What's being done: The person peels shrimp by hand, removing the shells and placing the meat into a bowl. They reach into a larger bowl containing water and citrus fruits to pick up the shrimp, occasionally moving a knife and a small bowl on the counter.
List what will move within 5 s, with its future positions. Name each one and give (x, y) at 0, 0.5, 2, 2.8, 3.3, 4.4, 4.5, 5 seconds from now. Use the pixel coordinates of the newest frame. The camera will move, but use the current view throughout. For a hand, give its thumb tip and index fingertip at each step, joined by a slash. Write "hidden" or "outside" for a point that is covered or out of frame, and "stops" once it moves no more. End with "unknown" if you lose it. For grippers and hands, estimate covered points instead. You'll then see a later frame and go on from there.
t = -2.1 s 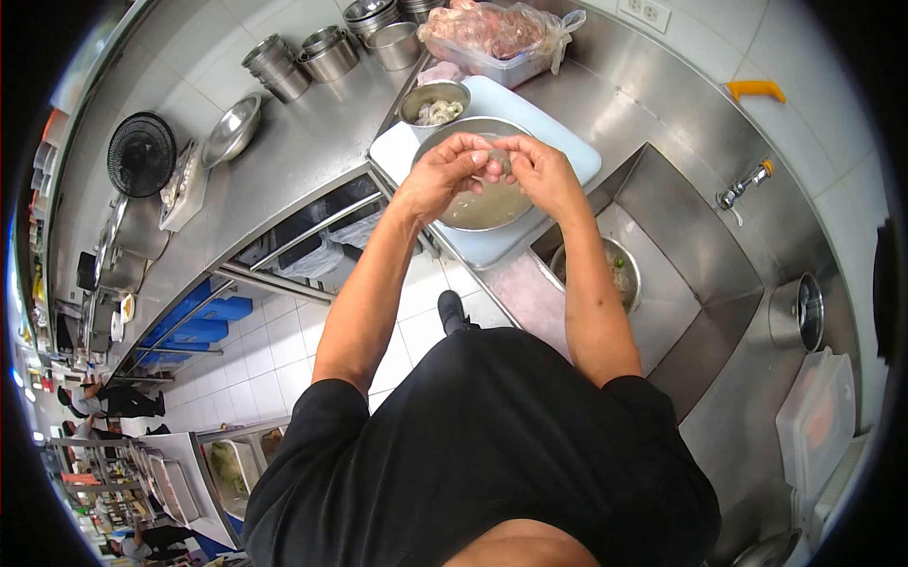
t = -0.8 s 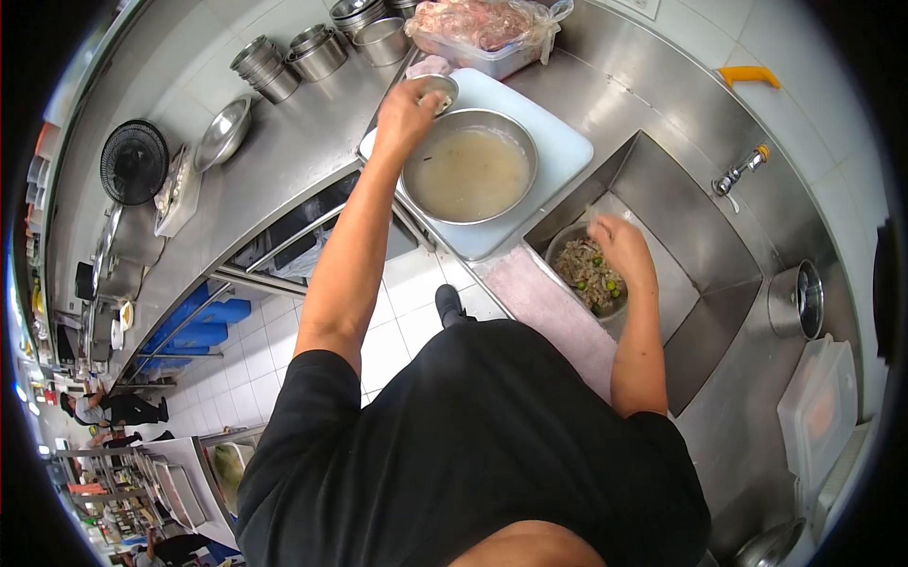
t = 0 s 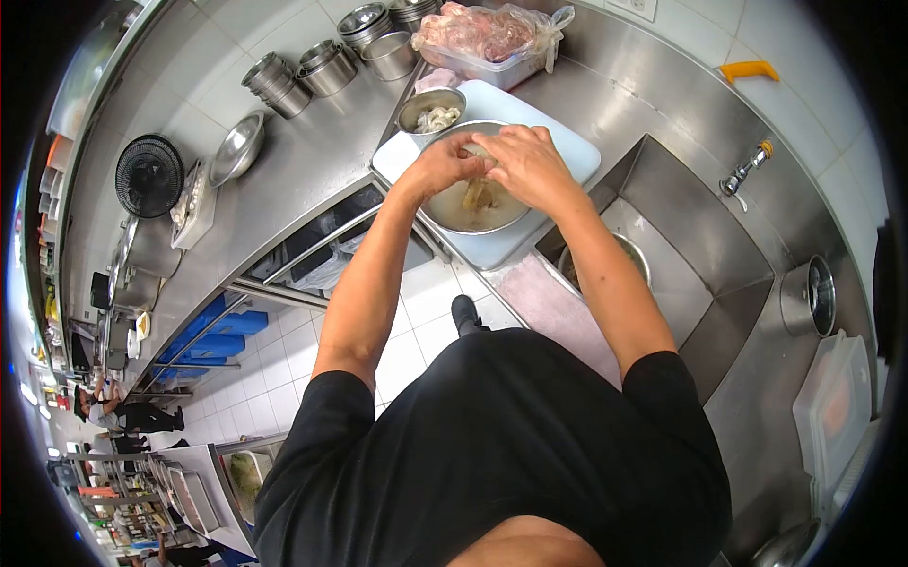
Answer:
raw shrimp: (477, 153) (490, 147) (492, 146) (496, 149) (480, 139) hidden hidden hidden
left hand: (489, 163)/(485, 147) (484, 140)/(487, 144) (476, 139)/(485, 134) (498, 147)/(496, 151) (479, 120)/(487, 123) (491, 149)/(497, 157) (489, 148)/(497, 153) (504, 150)/(504, 155)
right hand: (493, 164)/(481, 147) (500, 155)/(503, 150) (505, 143)/(497, 139) (508, 155)/(513, 153) (527, 170)/(533, 169) (505, 170)/(504, 150) (505, 166)/(505, 147) (522, 155)/(517, 147)

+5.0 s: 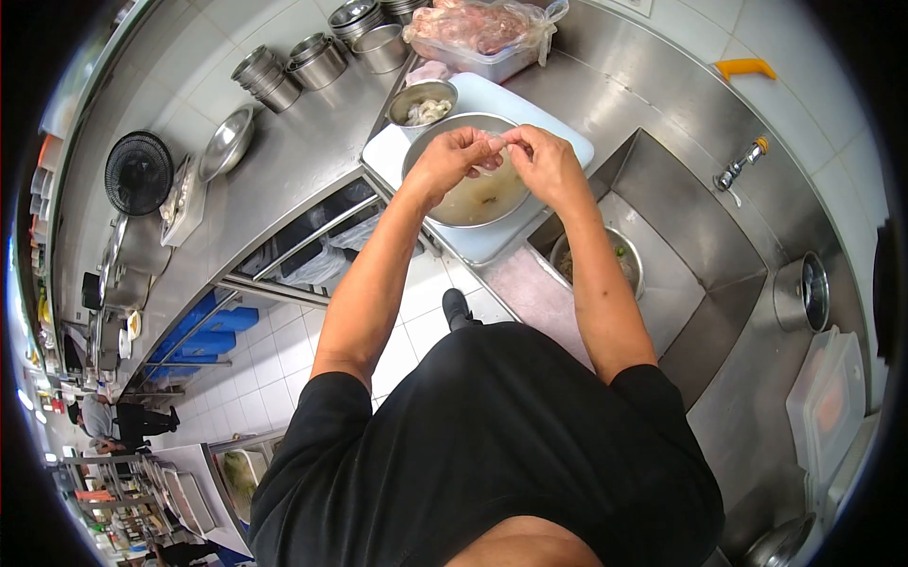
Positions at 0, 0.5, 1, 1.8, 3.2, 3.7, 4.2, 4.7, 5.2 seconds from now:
raw shrimp: (492, 146) (495, 155) (499, 164) (509, 157) hidden hidden hidden hidden hidden
left hand: (497, 142)/(497, 147) (477, 183)/(475, 177) (496, 162)/(495, 163) (509, 163)/(515, 142) (427, 93)/(428, 90) (479, 190)/(482, 182) (480, 134)/(472, 127) (497, 143)/(498, 152) (463, 177)/(459, 171)
right hand: (515, 147)/(510, 139) (608, 213)/(608, 198) (512, 161)/(505, 149) (515, 152)/(519, 148) (589, 208)/(591, 211) (598, 215)/(601, 212) (495, 163)/(495, 147) (510, 162)/(517, 160) (601, 217)/(601, 207)

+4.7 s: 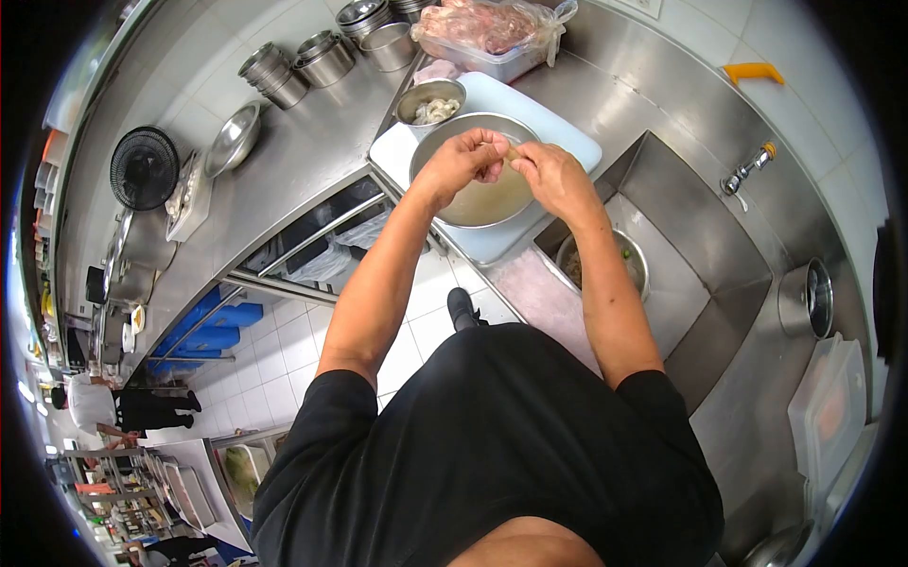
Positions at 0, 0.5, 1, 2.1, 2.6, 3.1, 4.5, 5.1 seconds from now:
raw shrimp: hidden hidden hidden hidden hidden hidden (474, 151) (454, 136)
left hand: (506, 144)/(506, 152) (471, 177)/(466, 171) (507, 162)/(504, 165) (492, 165)/(498, 150) (486, 152)/(496, 150) (460, 127)/(459, 127) (460, 153)/(460, 157) (441, 147)/(444, 140)
right hand: (518, 163)/(525, 161) (608, 220)/(608, 210) (519, 165)/(515, 155) (511, 160)/(514, 155) (500, 166)/(493, 158) (590, 189)/(582, 181) (496, 178)/(499, 165) (465, 125)/(477, 121)

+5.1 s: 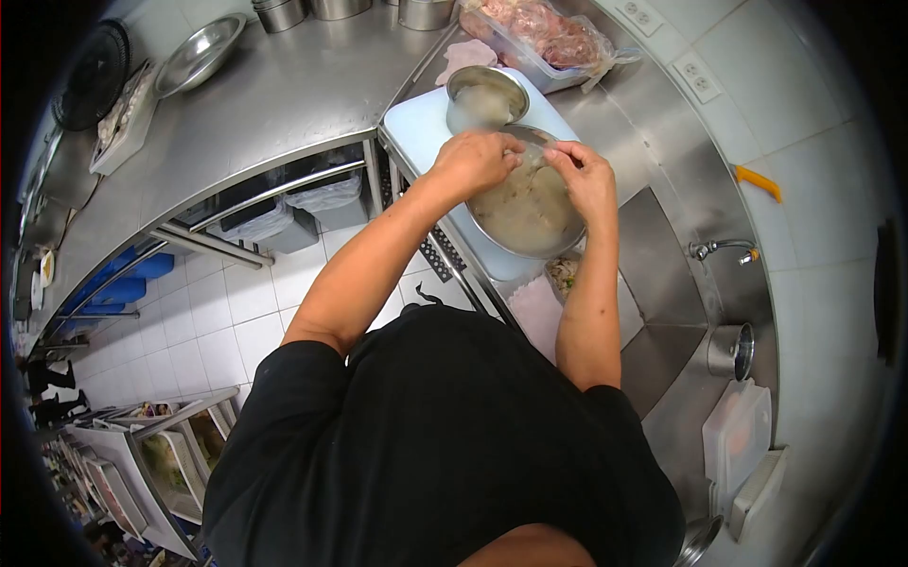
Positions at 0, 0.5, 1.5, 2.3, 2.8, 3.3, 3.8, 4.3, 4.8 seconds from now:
raw shrimp: (529, 155) (542, 159) hidden (530, 181) (538, 187) (529, 176) (506, 104) hidden hidden
left hand: (516, 163)/(513, 151) (531, 161)/(528, 160) (504, 181)/(509, 175) (523, 181)/(521, 177) (540, 183)/(547, 168) (535, 164)/(535, 172) (513, 115)/(516, 99) (539, 197)/(538, 187) (550, 169)/(553, 167)
right hand: (551, 152)/(556, 148) (552, 178)/(568, 159) (621, 237)/(622, 231) (540, 189)/(538, 174) (551, 186)/(550, 175) (535, 188)/(536, 194) (614, 247)/(618, 239) (562, 213)/(571, 191) (562, 199)/(562, 188)

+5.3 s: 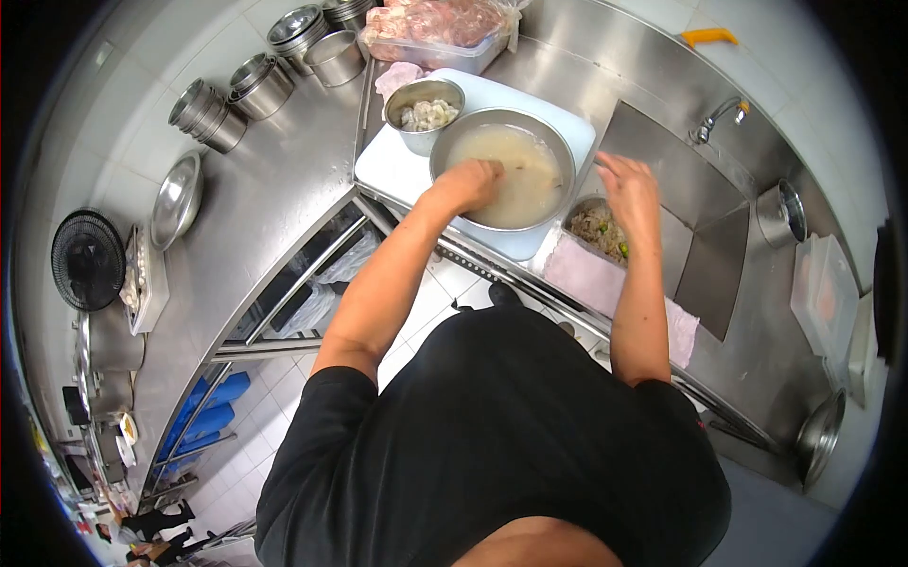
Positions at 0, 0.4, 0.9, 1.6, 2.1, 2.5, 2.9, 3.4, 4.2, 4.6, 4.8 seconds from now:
raw shrimp: (505, 151) (502, 151) (505, 155) (502, 144) (499, 149) (492, 134) hidden hidden hidden hidden hidden
left hand: (491, 180)/(490, 175) (502, 148)/(494, 148) (500, 155)/(501, 154) (496, 149)/(498, 134) (504, 150)/(503, 148) (491, 131)/(499, 137) (484, 143)/(480, 125) (481, 184)/(480, 174) (512, 160)/(505, 123) (515, 138)/(513, 127) (509, 139)/(513, 137)
right hand: (601, 171)/(600, 155) (509, 155)/(502, 138) (522, 158)/(508, 143) (515, 154)/(512, 148) (516, 163)/(518, 166) (523, 173)/(527, 178) (612, 195)/(617, 184) (518, 173)/(516, 169) (533, 142)/(535, 117) (530, 148)/(527, 140) (555, 153)/(552, 145)

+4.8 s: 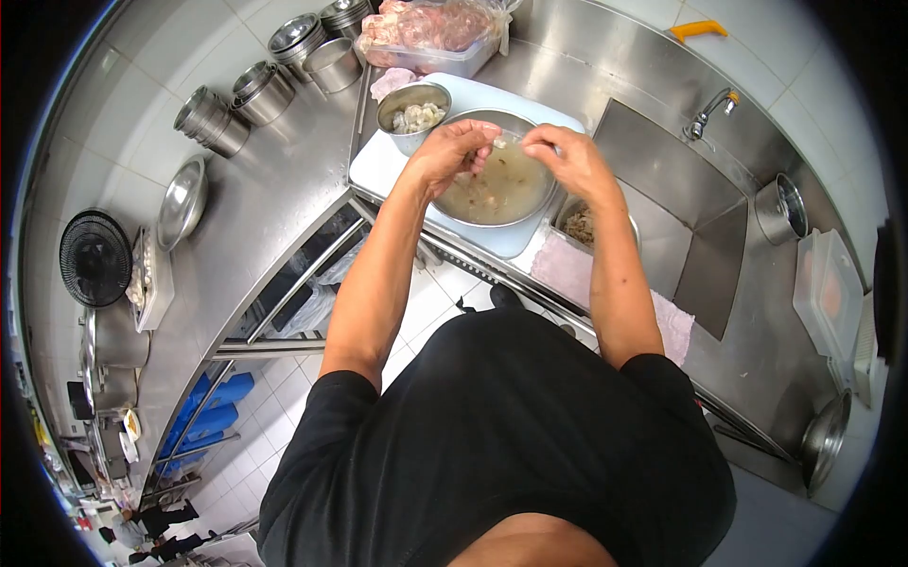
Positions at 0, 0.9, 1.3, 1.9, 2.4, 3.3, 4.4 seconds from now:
raw shrimp: (498, 140) (499, 154) (499, 139) (494, 128) (446, 91) hidden hidden
left hand: (489, 137)/(494, 136) (490, 147)/(489, 147) (489, 143)/(494, 127) (499, 135)/(500, 137) (455, 103)/(447, 99) (497, 152)/(481, 131) (501, 160)/(499, 156)
right hand: (533, 149)/(531, 141) (509, 149)/(501, 141) (506, 148)/(507, 142) (507, 152)/(506, 147) (569, 155)/(566, 148) (498, 163)/(491, 134) (553, 163)/(551, 145)

